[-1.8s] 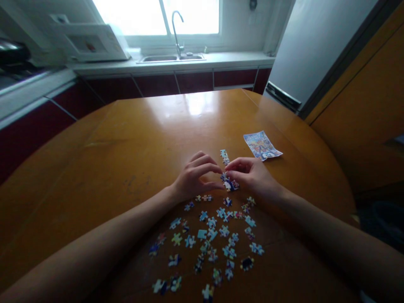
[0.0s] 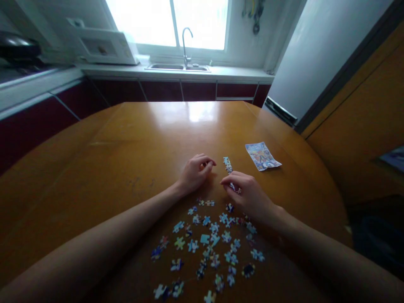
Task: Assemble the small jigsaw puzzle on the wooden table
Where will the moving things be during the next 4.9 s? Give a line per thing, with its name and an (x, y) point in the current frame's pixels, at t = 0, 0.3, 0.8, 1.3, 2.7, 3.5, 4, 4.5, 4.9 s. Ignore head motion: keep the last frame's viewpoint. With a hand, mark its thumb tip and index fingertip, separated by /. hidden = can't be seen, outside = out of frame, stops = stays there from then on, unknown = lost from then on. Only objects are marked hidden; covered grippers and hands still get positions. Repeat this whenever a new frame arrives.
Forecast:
left hand: (212, 163)/(215, 166) (214, 166)/(217, 170) (219, 174)/(221, 179) (220, 183)/(228, 184) (219, 182)/(227, 183) (221, 182)/(229, 184) (220, 183)/(229, 184) (218, 175)/(227, 173) (212, 165)/(218, 163)
right hand: (226, 187)/(220, 189) (236, 178)/(231, 178) (239, 175)/(235, 176) (238, 180)/(229, 179) (238, 182)/(227, 181) (238, 180)/(227, 182) (239, 176)/(231, 174) (241, 173)/(233, 167) (240, 174)/(233, 171)

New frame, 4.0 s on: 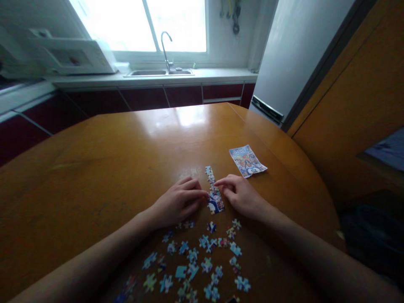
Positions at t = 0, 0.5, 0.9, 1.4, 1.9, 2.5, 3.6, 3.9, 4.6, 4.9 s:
pale multicolored puzzle piece: (189, 224) (189, 224) (189, 224) (189, 224) (189, 224) (189, 226) (217, 180) (212, 184) (206, 196) (205, 195)
left hand: (201, 200)/(211, 199) (197, 191)/(208, 188) (191, 181)/(197, 177) (191, 181)/(198, 178) (185, 174)/(190, 172) (184, 174)/(190, 171) (190, 179)/(196, 178) (195, 184)/(201, 185) (203, 201)/(204, 198) (202, 197)/(203, 195)
right hand: (222, 188)/(213, 187) (224, 185)/(216, 179) (222, 186)/(216, 183) (222, 188)/(217, 188) (221, 192)/(217, 193) (193, 224)/(190, 227) (218, 180)/(219, 182) (214, 184)/(212, 186) (206, 195)/(205, 190) (216, 179)/(214, 182)

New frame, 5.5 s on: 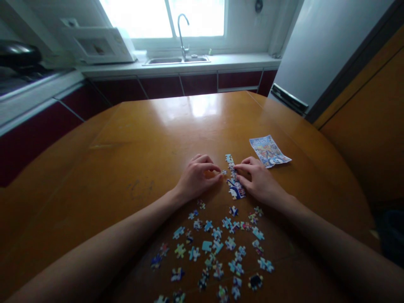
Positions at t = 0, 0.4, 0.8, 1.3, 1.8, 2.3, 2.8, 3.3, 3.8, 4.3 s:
left hand: (223, 174)/(222, 173) (226, 173)/(225, 174) (224, 171)/(226, 171) (221, 173)/(228, 173) (219, 174)/(229, 173) (214, 171)/(227, 175) (207, 172)/(220, 169) (205, 169)/(215, 167) stops
right hand: (237, 175)/(232, 170) (238, 172)/(231, 169) (239, 173)/(229, 171) (239, 176)/(227, 174) (239, 175)/(228, 172) (239, 176)/(228, 174) (247, 165)/(239, 163) (252, 162)/(243, 162) (252, 165)/(244, 166) (252, 166)/(244, 168)

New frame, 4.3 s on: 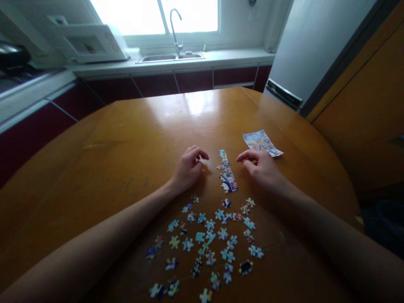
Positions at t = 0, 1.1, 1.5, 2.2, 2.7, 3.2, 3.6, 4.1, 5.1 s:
right hand: (244, 161)/(236, 163) (242, 164)/(235, 167) (239, 166)/(234, 170) (237, 169)/(231, 172) (236, 170)/(231, 172) (237, 170)/(231, 172) (236, 170)/(231, 172) (236, 170)/(230, 171) (189, 227)/(181, 237)

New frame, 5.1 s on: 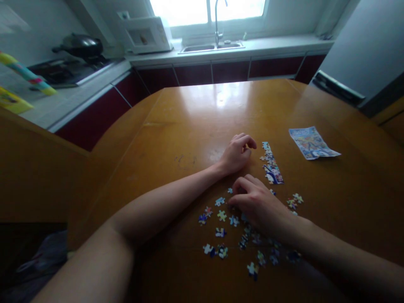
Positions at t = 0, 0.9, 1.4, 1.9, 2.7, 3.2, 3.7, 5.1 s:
pink and blue patterned puzzle piece: (257, 239) (257, 239) (257, 239) (257, 239) (257, 239) (257, 239) (256, 237) (270, 161)
left hand: (245, 150)/(254, 150) (245, 150)/(254, 150) (244, 150)/(254, 150) (245, 151)/(254, 150) (244, 150)/(253, 150) (244, 150)/(253, 150) (244, 150)/(253, 150) (251, 158)/(267, 163)
right hand: (235, 203)/(228, 210) (277, 168)/(270, 165) (270, 177)/(262, 175) (271, 177)/(264, 176) (274, 190)/(270, 192) (264, 223)/(276, 233) (258, 236)/(266, 239) (280, 162)/(271, 165)

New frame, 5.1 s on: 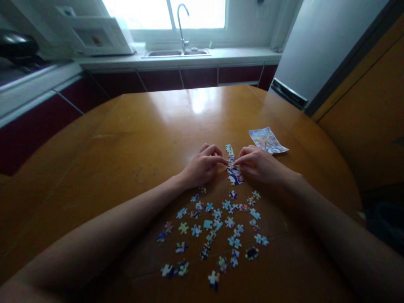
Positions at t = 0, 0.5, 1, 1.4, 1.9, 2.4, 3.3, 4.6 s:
right hand: (240, 165)/(233, 168) (239, 165)/(227, 167) (239, 164)/(227, 167) (239, 165)/(227, 168) (243, 157)/(232, 161) (238, 159)/(229, 163) (240, 154)/(233, 158) (244, 151)/(235, 154)

